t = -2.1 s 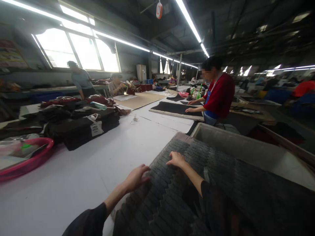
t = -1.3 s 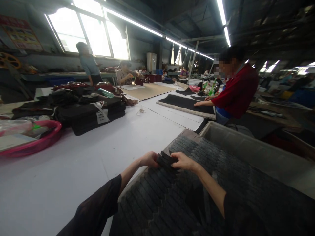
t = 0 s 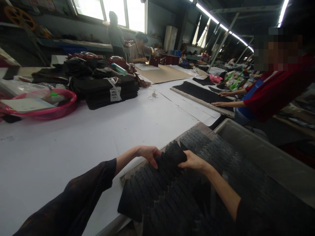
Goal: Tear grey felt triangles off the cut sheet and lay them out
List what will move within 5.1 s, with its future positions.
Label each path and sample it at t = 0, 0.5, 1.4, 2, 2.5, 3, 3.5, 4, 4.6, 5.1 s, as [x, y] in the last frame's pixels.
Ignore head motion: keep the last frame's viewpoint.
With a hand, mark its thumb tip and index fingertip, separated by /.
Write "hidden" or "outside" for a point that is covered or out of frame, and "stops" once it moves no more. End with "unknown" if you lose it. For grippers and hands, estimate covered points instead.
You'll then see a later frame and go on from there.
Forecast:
grey felt triangle bunch: [173, 156] [169, 159] [160, 171] [152, 175] [144, 162] [108, 140] [97, 145] [95, 144] [97, 146] [97, 146]
grey felt triangle bunch: [147, 182] [147, 182] [139, 188] [137, 191] [133, 177] [104, 165] [97, 163] [95, 161] [98, 161] [98, 161]
dark grey felt triangle: [128, 202] [128, 202] [128, 202] [128, 202] [128, 202] [128, 202] [128, 202] [128, 202] [128, 214] hidden
left hand: [158, 170]/[163, 165] [156, 175]/[161, 167] [136, 186]/[143, 174] [133, 191]/[139, 178] [133, 186]/[135, 182] [99, 166]/[100, 165] [88, 162]/[81, 158] [80, 168]/[83, 166] [122, 205]/[119, 206] unknown
right hand: [178, 168]/[177, 163] [173, 174]/[171, 168] [162, 186]/[159, 175] [150, 195]/[149, 186] [145, 179]/[142, 172] [106, 148]/[108, 143] [102, 145]/[90, 139] [106, 145]/[105, 144] [199, 146]/[201, 143] [198, 136]/[203, 134]

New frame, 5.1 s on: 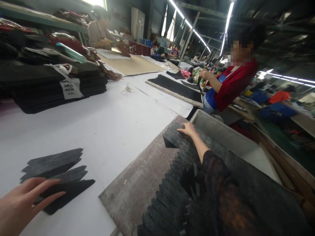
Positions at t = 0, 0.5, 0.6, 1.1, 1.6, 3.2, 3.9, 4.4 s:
grey felt triangle bunch: [173, 135] [173, 135] [173, 135] [173, 135] [177, 133] [25, 190] [31, 184] [31, 184]
right hand: [179, 129]/[183, 126] [180, 129]/[183, 129] [180, 130]/[182, 130] [183, 137]/[182, 133] [184, 138]/[183, 135] [28, 199]/[35, 183] [93, 150]/[90, 144] [199, 176]/[205, 175]

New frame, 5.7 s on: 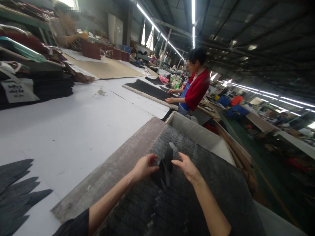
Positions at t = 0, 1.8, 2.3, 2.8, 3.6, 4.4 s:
small grey felt triangle stack: [159, 173] outside outside stops
small grey felt triangle stack: [170, 156] [162, 161] [37, 148] outside stops
left hand: [158, 169]/[158, 158] outside outside outside [128, 183]/[133, 181] [138, 173]/[142, 172]
right hand: [171, 161]/[169, 154] [156, 166]/[163, 153] [16, 151]/[28, 138] [3, 145]/outside [151, 176]/[155, 165] [152, 173]/[156, 166]

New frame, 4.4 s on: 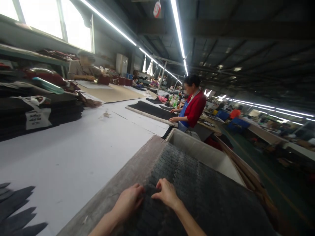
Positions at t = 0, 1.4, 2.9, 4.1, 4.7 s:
large grey felt triangle bunch: [148, 206] [148, 209] [138, 234] outside outside
left hand: [139, 198]/[143, 197] [143, 209]/[144, 205] unknown
right hand: [153, 198]/[158, 189] [157, 213]/[155, 207] outside/[145, 229] outside outside

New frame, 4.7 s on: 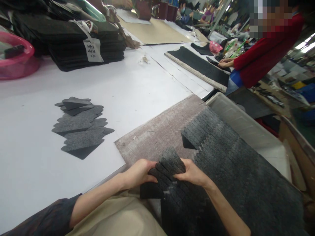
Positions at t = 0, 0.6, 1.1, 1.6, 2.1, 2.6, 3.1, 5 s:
large grey felt triangle bunch: [166, 169] [168, 169] [163, 169] [133, 141] [45, 125] [44, 121] [42, 121] [32, 122]
left hand: [158, 183]/[161, 175] [161, 187]/[161, 179] [153, 182]/[157, 174] [117, 153]/[125, 146] [19, 124]/[22, 124] [23, 124]/outside [20, 123]/[21, 124] unknown
right hand: [174, 177]/[173, 170] [173, 180]/[168, 169] [169, 173]/[163, 162] [133, 140]/[131, 133] [29, 115]/[17, 104] [39, 111]/[10, 105] [26, 110]/[30, 108] [21, 133]/[22, 138]

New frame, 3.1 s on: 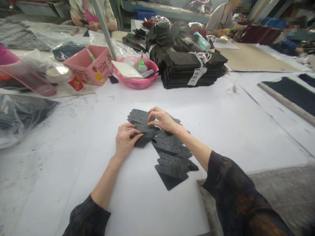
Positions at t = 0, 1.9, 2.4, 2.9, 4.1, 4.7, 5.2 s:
large grey felt triangle bunch: [143, 127] [136, 126] stops
right hand: [148, 124]/[149, 122] [141, 143]/[138, 146] [267, 197]/[264, 195] outside outside outside outside

